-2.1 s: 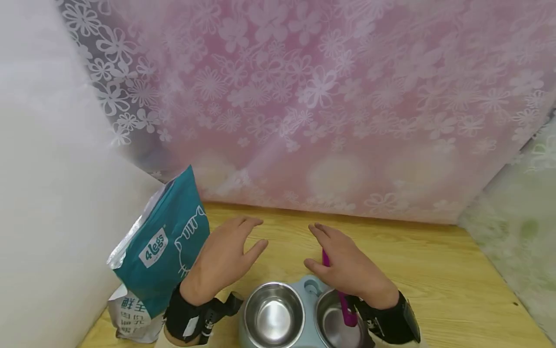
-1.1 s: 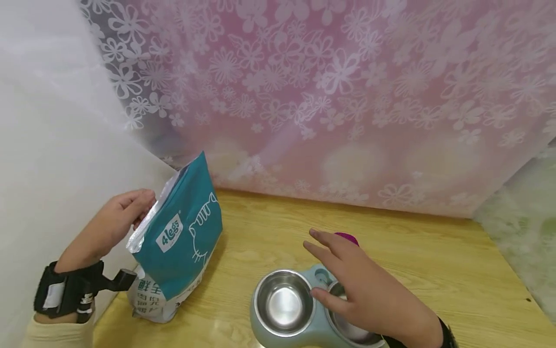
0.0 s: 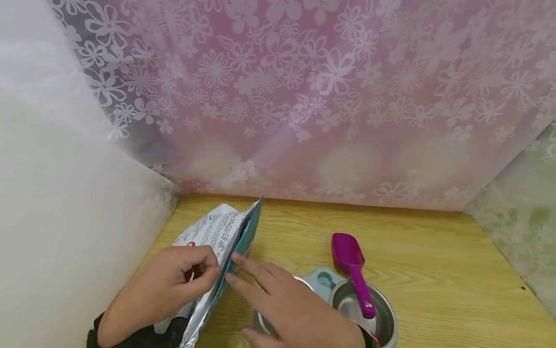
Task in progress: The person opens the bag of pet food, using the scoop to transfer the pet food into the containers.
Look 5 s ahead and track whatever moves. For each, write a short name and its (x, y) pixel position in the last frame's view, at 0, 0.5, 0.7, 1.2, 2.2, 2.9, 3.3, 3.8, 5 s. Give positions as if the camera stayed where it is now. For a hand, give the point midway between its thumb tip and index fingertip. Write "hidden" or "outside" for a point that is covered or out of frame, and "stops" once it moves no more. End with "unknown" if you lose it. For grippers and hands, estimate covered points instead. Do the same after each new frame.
teal and white pet food bag: (217, 259) (231, 264) (230, 263) (223, 264) (228, 257) (226, 256) (221, 260) stops
left hand: (220, 274) (227, 289) (234, 301) (208, 279) (202, 272) (206, 283) (182, 265) (182, 265) (191, 265)
right hand: (238, 298) (251, 302) (246, 301) (242, 304) (208, 308) (214, 296) (229, 304) (235, 315) (364, 302)

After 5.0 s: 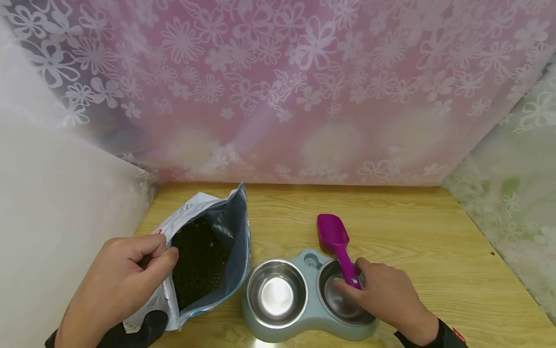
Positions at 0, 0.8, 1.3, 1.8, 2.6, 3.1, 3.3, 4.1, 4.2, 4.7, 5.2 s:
magenta plastic scoop: (339, 246) (352, 211) (327, 243) (303, 251) (255, 266) (242, 267) (238, 265) (238, 263) (240, 261) (239, 258) (238, 264)
left hand: (165, 262) (165, 264) (176, 266) (182, 265) stops
right hand: (351, 283) (379, 197) (393, 244) unknown

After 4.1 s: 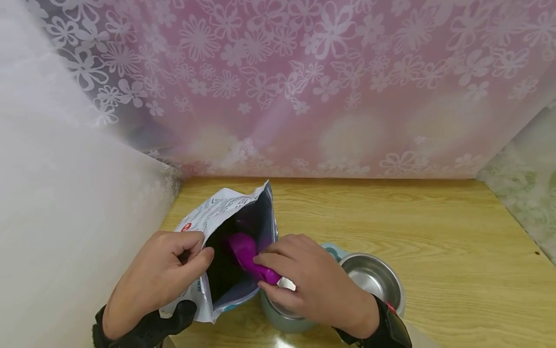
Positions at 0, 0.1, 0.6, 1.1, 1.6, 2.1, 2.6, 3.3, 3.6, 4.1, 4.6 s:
magenta plastic scoop: (249, 258) (251, 256) (251, 252) (250, 259) (247, 260) (242, 257) (237, 255) (271, 232) (286, 225) (333, 219) (386, 237)
right hand: (261, 273) (261, 270) (266, 260) (266, 265) (267, 260) (270, 248) (280, 236) (327, 194) (349, 187) (407, 182) (455, 196)

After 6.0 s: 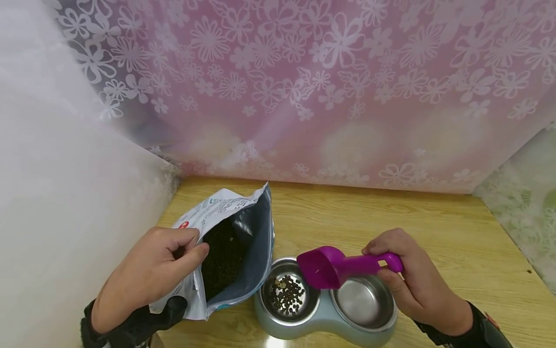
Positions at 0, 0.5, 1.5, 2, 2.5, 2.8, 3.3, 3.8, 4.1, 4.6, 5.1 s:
magenta plastic scoop: (343, 266) (383, 242) (250, 256) (259, 252) (260, 252) (259, 255) (255, 262) (249, 260) (250, 258) (259, 244) (280, 237)
left hand: (197, 255) (197, 255) (206, 259) (208, 261) (210, 261) (210, 260) (210, 259) (209, 259) (209, 259) (207, 256) (205, 256)
right hand: (379, 258) (476, 212) (262, 263) (274, 253) (275, 253) (275, 258) (274, 254) (286, 238) (290, 233) (314, 210) (339, 195)

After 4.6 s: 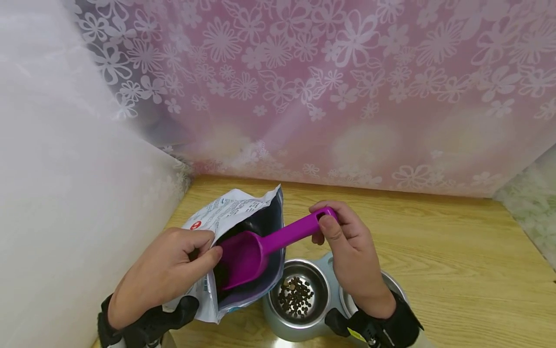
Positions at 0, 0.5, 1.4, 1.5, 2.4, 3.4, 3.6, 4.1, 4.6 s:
magenta plastic scoop: (264, 246) (285, 240) (318, 229) (327, 228) (453, 269) (432, 285) (448, 281) (364, 232) (250, 264)
right hand: (320, 213) (347, 199) (384, 190) (394, 189) (531, 236) (500, 273) (538, 246) (469, 214) (265, 271)

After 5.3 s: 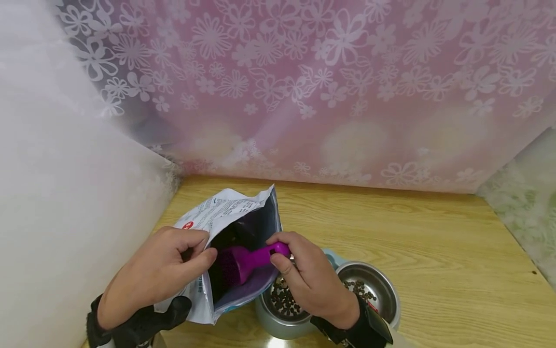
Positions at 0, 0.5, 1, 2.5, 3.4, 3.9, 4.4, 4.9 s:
magenta plastic scoop: (249, 261) (244, 262) (253, 255) (284, 241) (443, 243) (433, 289) (354, 278) (248, 262)
right hand: (274, 249) (291, 235) (310, 223) (349, 204) (532, 214) (495, 276) unknown

